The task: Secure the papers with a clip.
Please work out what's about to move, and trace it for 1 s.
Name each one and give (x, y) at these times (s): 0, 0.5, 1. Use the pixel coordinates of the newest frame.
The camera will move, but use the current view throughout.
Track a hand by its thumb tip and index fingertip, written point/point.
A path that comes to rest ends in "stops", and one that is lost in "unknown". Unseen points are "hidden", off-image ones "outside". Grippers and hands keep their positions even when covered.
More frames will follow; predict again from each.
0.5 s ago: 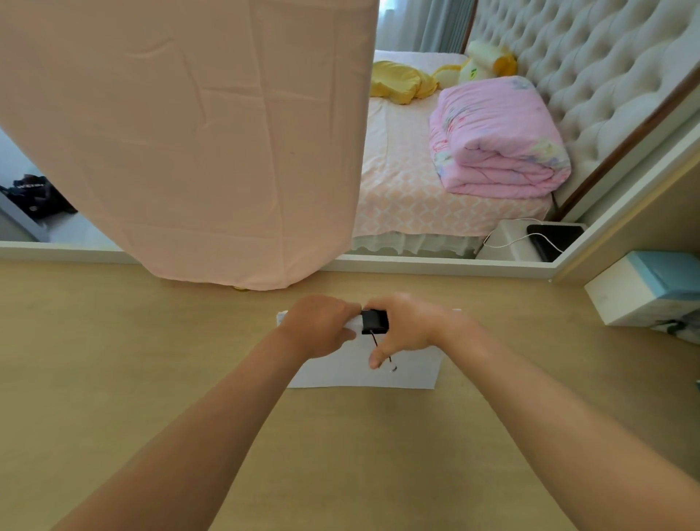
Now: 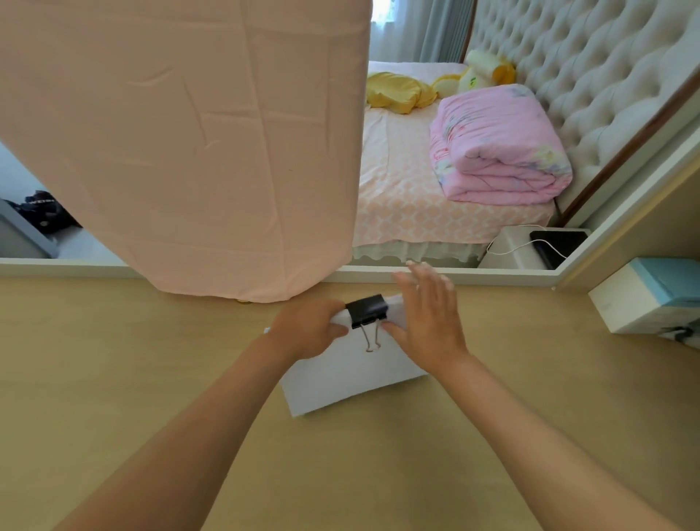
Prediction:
stack of white papers: (348, 365) (358, 382) (339, 411)
black binder clip: (366, 312) (323, 336) (293, 390)
left hand: (344, 324)/(343, 319) (328, 363)/(329, 364) (294, 440)/(281, 426)
right hand: (384, 321)/(401, 272) (395, 380)/(392, 383) (381, 415)/(382, 403)

